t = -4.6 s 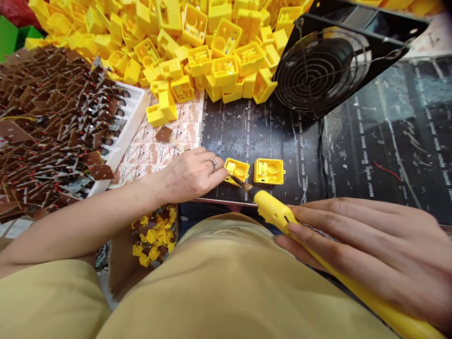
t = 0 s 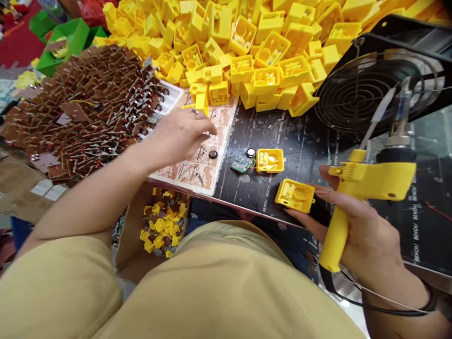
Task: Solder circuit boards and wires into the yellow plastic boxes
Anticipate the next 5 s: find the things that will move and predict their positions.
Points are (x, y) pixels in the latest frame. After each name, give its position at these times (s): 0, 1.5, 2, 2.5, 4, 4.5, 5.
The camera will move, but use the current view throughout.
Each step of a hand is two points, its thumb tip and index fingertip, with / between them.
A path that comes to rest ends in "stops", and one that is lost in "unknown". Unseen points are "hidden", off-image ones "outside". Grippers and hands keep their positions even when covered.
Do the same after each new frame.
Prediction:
yellow soldering gun: (367, 183) (322, 229) (299, 223) (301, 219) hidden (338, 230) (329, 232)
yellow plastic box: (295, 195) (252, 185) (253, 185) (252, 184) (255, 184) (251, 188) (250, 186)
left hand: (214, 140)/(221, 140) (240, 173)/(239, 174) (240, 171)/(240, 174) (240, 172)/(241, 174) (240, 183)/(237, 187) (240, 178)/(238, 182) (238, 180)/(234, 185)
right hand: (292, 210)/(317, 186) (320, 248)/(331, 237) (300, 243)/(311, 247) (301, 244)/(316, 246) unknown

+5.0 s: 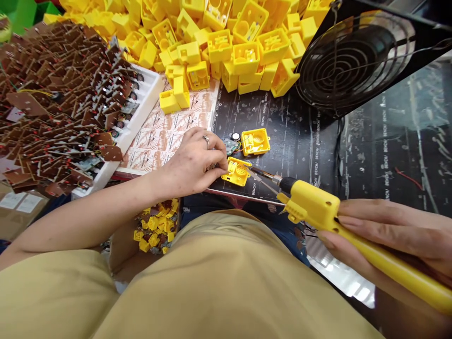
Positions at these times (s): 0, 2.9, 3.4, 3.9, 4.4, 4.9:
yellow soldering gun: (314, 206) hidden (303, 134) (332, 149) (307, 149) (281, 150)
yellow plastic box: (237, 171) hidden (235, 148) (238, 148) (196, 154) (213, 158)
yellow plastic box: hidden (258, 151) (271, 155) (277, 171) (264, 175) (268, 178)
left hand: (224, 166)/(221, 172) (254, 160)/(254, 129) (225, 169)/(241, 151) (251, 164)/(240, 138) (202, 170)/(202, 139) (209, 169)/(224, 148)

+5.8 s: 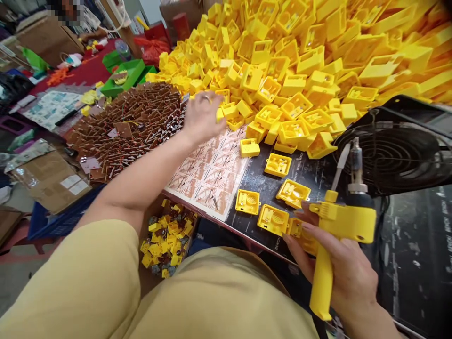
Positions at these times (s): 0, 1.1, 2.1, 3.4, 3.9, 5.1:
yellow soldering gun: (344, 223) (331, 212) (327, 210) stops
yellow plastic box: (302, 234) (297, 231) (296, 232) stops
bunch of brown wired circuit boards: hidden (177, 102) (209, 158) stops
bunch of brown wired circuit boards: hidden hidden hidden (202, 128) (226, 142) (226, 142)
left hand: (233, 120)/(224, 102) (187, 100)/(185, 92) (191, 131)/(190, 121) (202, 111)/(202, 97) (191, 142)/(195, 131) (150, 76)/(181, 79)

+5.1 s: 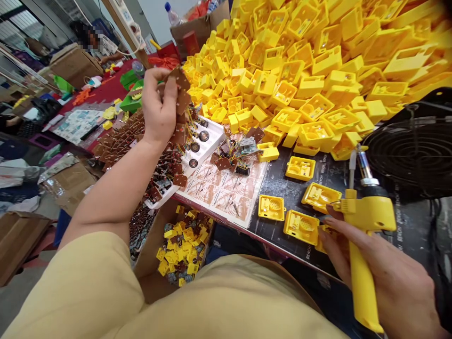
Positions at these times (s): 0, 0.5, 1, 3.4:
yellow soldering gun: (367, 215) (379, 219) (414, 227) outside
yellow plastic box: (328, 239) (333, 242) (339, 246) (339, 246)
bunch of brown wired circuit boards: (181, 99) (228, 143) stops
left hand: (175, 90)/(200, 90) (218, 138)/(220, 137) (178, 134)/(180, 129) (256, 197)/(256, 198)
right hand: (321, 234)/(327, 220) (319, 236)/(333, 222) (330, 239)/(359, 221) unknown

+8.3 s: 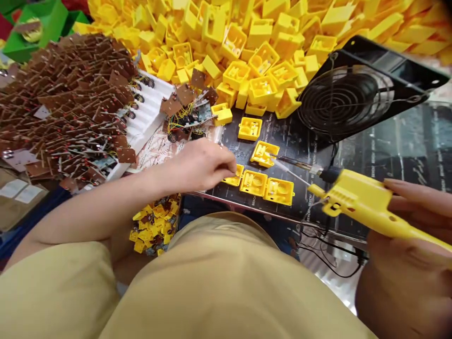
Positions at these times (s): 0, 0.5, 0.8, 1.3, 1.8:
yellow soldering gun: (360, 201) (315, 210) (305, 210) (321, 209) (331, 225)
yellow plastic box: (234, 175) (254, 182) stops
left hand: (228, 170)/(229, 175) (240, 172)/(236, 175) (241, 170)/(236, 175) (241, 171)/(236, 175) (241, 176)/(239, 182)
right hand: (381, 234)/(403, 191) (323, 228)/(334, 228) (313, 227)/(324, 233) (332, 229)/(331, 226) (330, 241)/(341, 225)

